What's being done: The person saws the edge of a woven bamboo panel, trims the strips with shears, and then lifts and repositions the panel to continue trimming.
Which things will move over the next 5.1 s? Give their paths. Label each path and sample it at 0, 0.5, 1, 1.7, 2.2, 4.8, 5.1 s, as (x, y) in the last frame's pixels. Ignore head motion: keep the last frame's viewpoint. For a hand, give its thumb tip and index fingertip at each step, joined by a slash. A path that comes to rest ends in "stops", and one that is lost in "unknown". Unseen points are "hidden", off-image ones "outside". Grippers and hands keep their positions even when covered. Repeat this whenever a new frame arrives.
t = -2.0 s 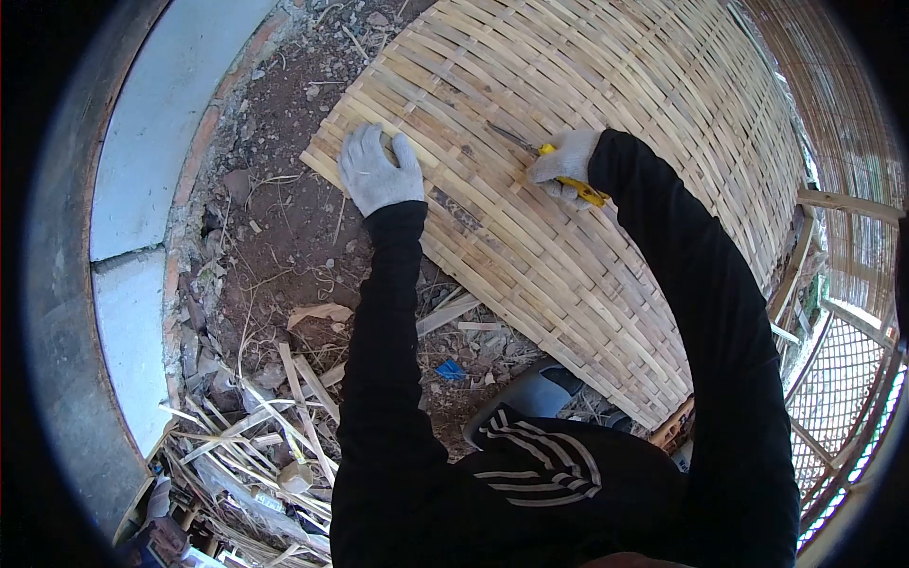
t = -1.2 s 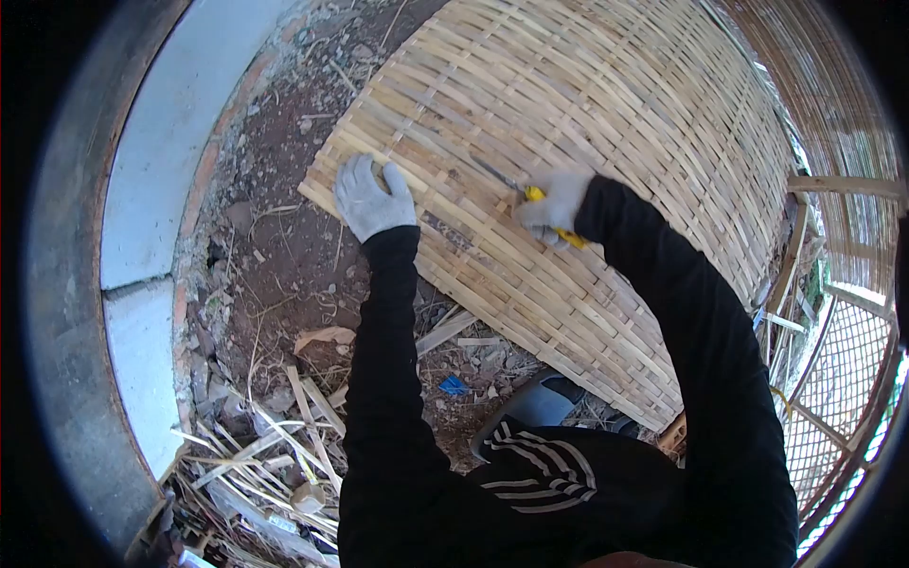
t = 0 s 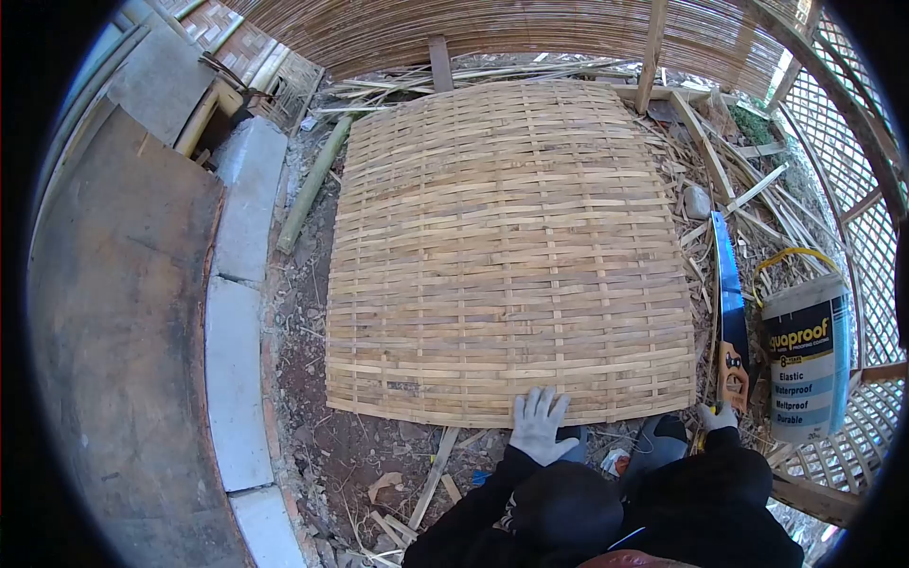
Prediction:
woven bamboo panel: (504, 234) (525, 233) (573, 264) (807, 430) (678, 544) (881, 365) (835, 339)
yellow-handled shears: (709, 417) (686, 419) (702, 409) stops
left hand: (575, 439)/(562, 397) (569, 428)/(577, 399) (568, 449)/(589, 426) (564, 543)/(586, 544) outside (246, 487)/(272, 380) (228, 425)/(253, 351)
right hand: (698, 408)/(718, 403) (698, 413)/(715, 406) (742, 344)/(721, 340) unknown

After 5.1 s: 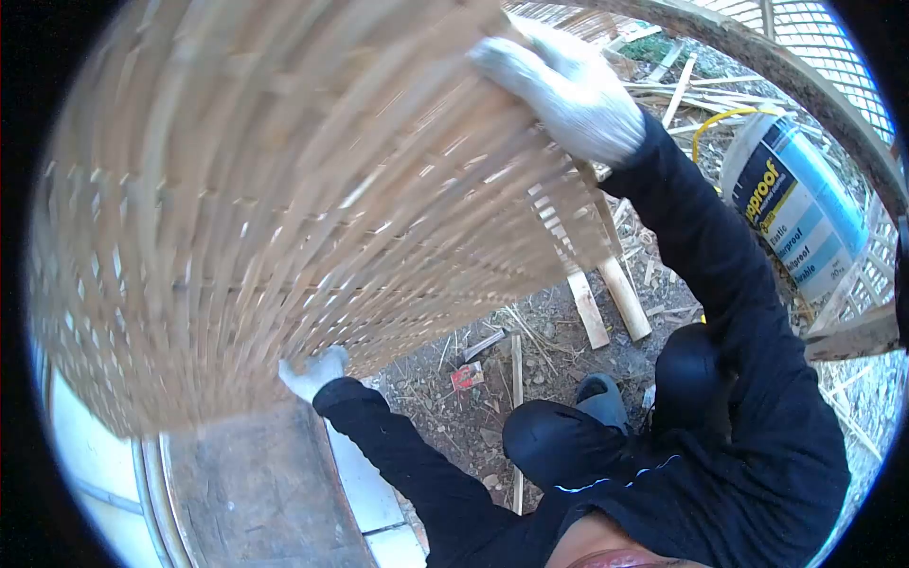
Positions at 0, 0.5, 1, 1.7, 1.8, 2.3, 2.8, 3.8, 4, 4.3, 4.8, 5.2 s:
woven bamboo panel: (327, 227) (375, 196) (384, 160) (451, 184) (471, 195) (481, 201) (484, 218) (508, 253) stops
left hand: (278, 355)/(298, 345) (290, 294)/(314, 292) (315, 268)/(331, 258) (523, 362)/(543, 364) (518, 361)/(542, 353) (507, 383)/(526, 382) (483, 401)/(497, 396) (436, 417)/(440, 424) (417, 397)/(425, 412) (428, 392)/(435, 399) (556, 279)/(549, 272) (549, 256)/(551, 259)
right hand: (480, 75)/(474, 45) (568, 117)/(552, 111) (573, 166)/(562, 153) (534, 120)/(537, 119) (537, 123)/(541, 122) (554, 134)/(551, 145) (555, 140)/(551, 147) (614, 269)/(612, 261) (594, 295)/(597, 295) (613, 307)/(614, 302) (659, 301)/(664, 289) (675, 309)/(687, 290)

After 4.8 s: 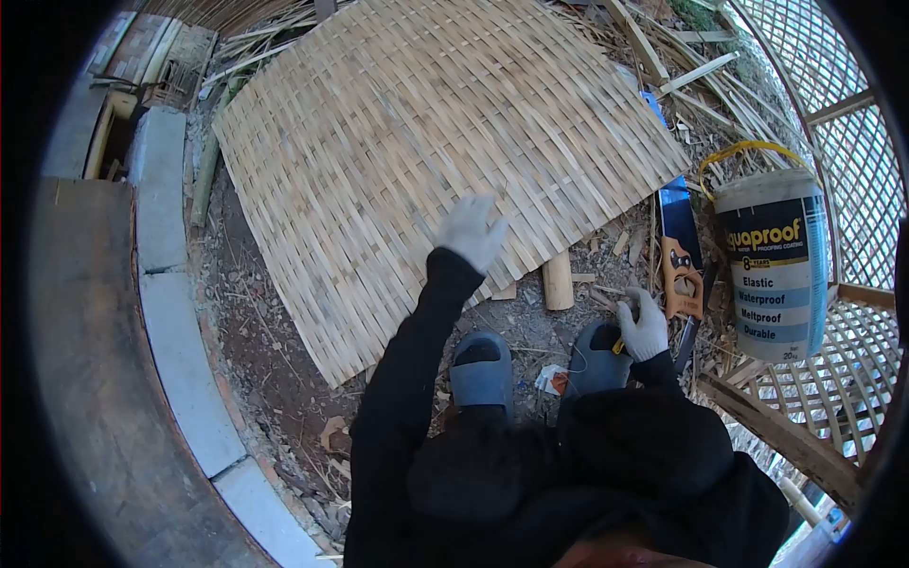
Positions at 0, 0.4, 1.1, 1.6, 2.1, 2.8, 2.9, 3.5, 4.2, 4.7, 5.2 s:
woven bamboo panel: (426, 142) (426, 142) (443, 141) (449, 151) (473, 133) (492, 153) stops
yellow-handled shears: (622, 341) (632, 324) (641, 325) (665, 325) (654, 327) (650, 252) (636, 243) (618, 235) (630, 268) (622, 310) (648, 294)
left hand: (497, 220)/(487, 202) (493, 177)/(492, 180) (529, 289)/(522, 243) (511, 285)/(513, 245) (490, 289)/(486, 247) (538, 279)/(517, 246) (561, 275)/(546, 245) (596, 286)/(597, 273) (593, 281)/(589, 270) (597, 263)/(598, 267) (620, 223)/(596, 220)
right hand: (622, 308)/(631, 294) (629, 318)/(648, 300) (632, 326)/(659, 302) (662, 329)/(666, 316) (665, 325)/(656, 310) (661, 248)/(656, 238) (652, 240)/(649, 231) (625, 233)/(627, 226) (634, 262)/(631, 250) (628, 300)/(620, 302) (643, 285)/(634, 278)

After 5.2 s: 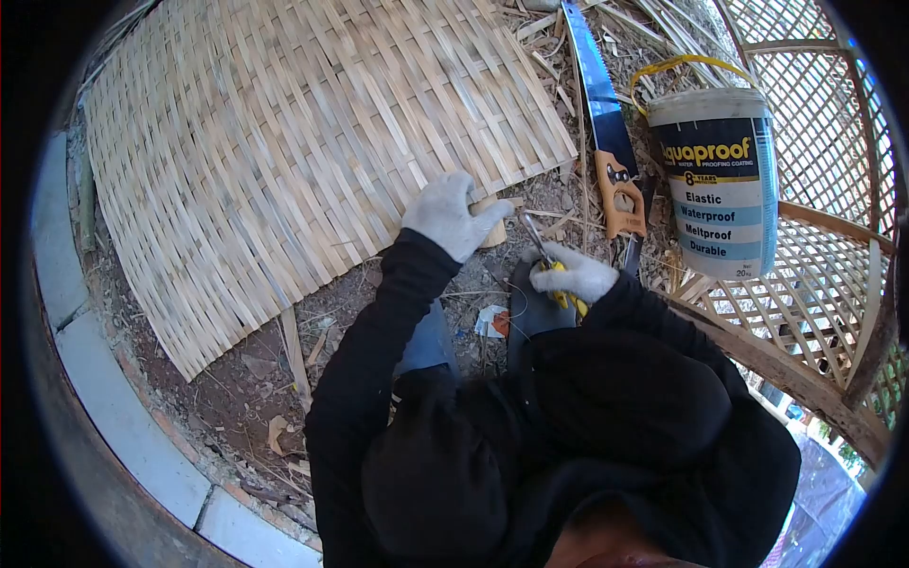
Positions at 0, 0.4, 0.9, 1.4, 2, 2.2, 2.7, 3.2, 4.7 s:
yellow-handled shears: (554, 266) (578, 280) (550, 225) (500, 125) (489, 124) (498, 127) (473, 115) (509, 110) (530, 160)
left hand: (500, 204)/(467, 196) (468, 179)/(456, 182) (404, 140)/(402, 145) (396, 139)/(395, 140) (400, 142)/(397, 144) (393, 159)/(392, 162) (400, 164)/(399, 167) (477, 295)/(482, 277) (438, 131)/(425, 135)
right hand: (534, 287)/(527, 266) (568, 295)/(558, 275) (568, 253)/(554, 207) (524, 135)/(506, 101) (507, 133)/(500, 108) (510, 141)/(506, 111) (491, 119)/(482, 91) (513, 128)/(519, 98) (535, 185)/(535, 165)

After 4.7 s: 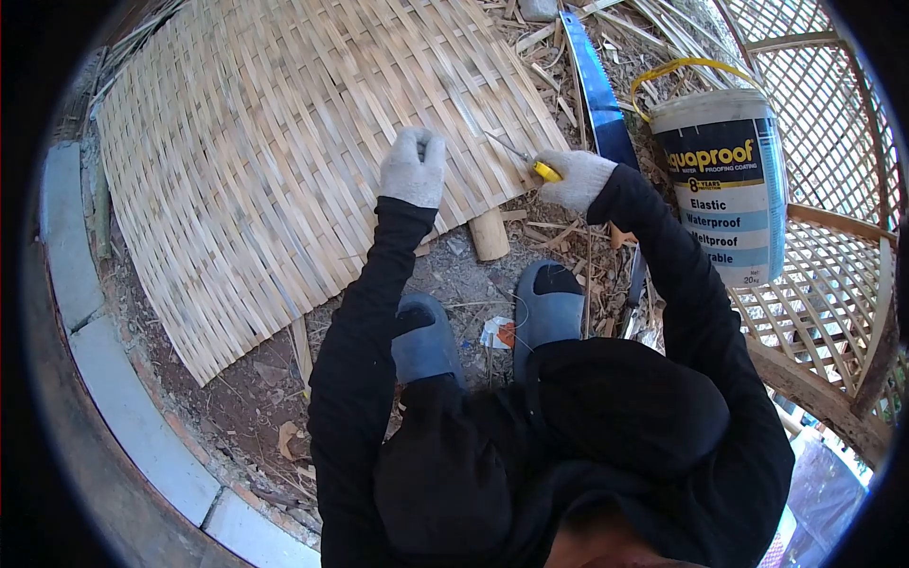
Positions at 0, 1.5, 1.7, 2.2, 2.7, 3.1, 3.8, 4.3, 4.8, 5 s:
yellow-handled shears: (537, 166) (531, 130) (544, 135) (539, 139) (506, 122) (496, 114) (584, 134) (586, 132) (584, 122) (592, 130)
left hand: (445, 140)/(432, 145) (466, 145)/(465, 136) (468, 135)/(472, 131) (453, 107)/(452, 103) (424, 93)/(427, 90) (432, 92)/(436, 90) (489, 316)/(477, 306) (476, 192)/(456, 189) (480, 243)/(470, 238) (479, 248)/(471, 242)
right hand: (543, 191)/(542, 170) (543, 144)/(546, 118) (553, 152)/(557, 126) (550, 154)/(554, 130) (520, 133)/(524, 114) (515, 120)/(514, 106) (583, 156)/(591, 126) (602, 144)/(596, 112) (590, 136)/(592, 108) (593, 149)/(598, 123)

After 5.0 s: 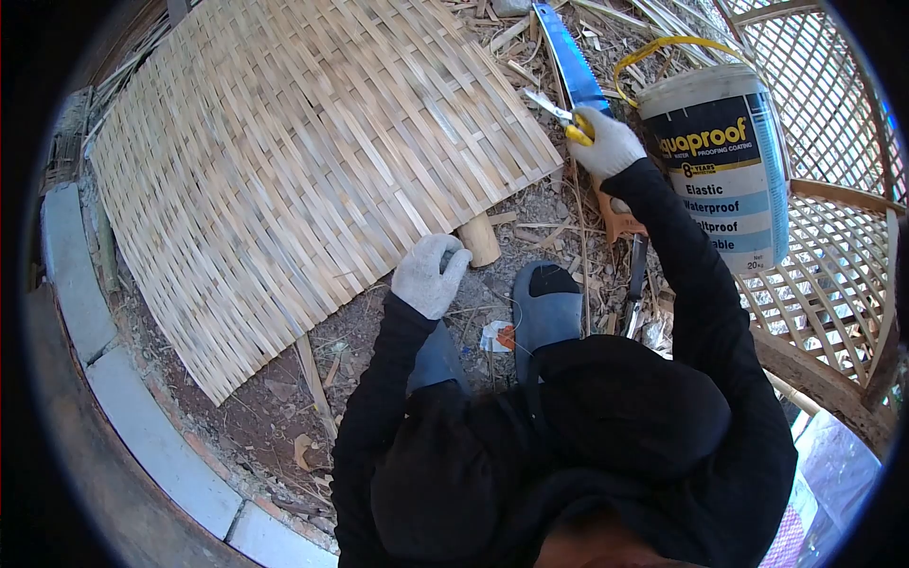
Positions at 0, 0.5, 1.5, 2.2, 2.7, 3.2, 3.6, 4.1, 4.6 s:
yellow-handled shears: (571, 122) (554, 138) (553, 142) (552, 136) (563, 149) (517, 208) (498, 193) (521, 198) (529, 211)
left hand: (464, 255)/(456, 250) (483, 274)/(475, 265) (487, 280)/(480, 270) (487, 280)/(479, 272) (484, 275)/(476, 266) (456, 200)/(440, 205) (440, 192)/(432, 201) (470, 265)/(461, 263) (454, 208)/(457, 199)
right hand: (573, 142)/(577, 115) (557, 147)/(568, 129) (563, 161)/(571, 140) (556, 154)/(567, 133) (551, 156)/(554, 156) (521, 232)/(527, 226) (499, 217)/(515, 225) (518, 227)/(534, 226) (524, 236)/(536, 230)

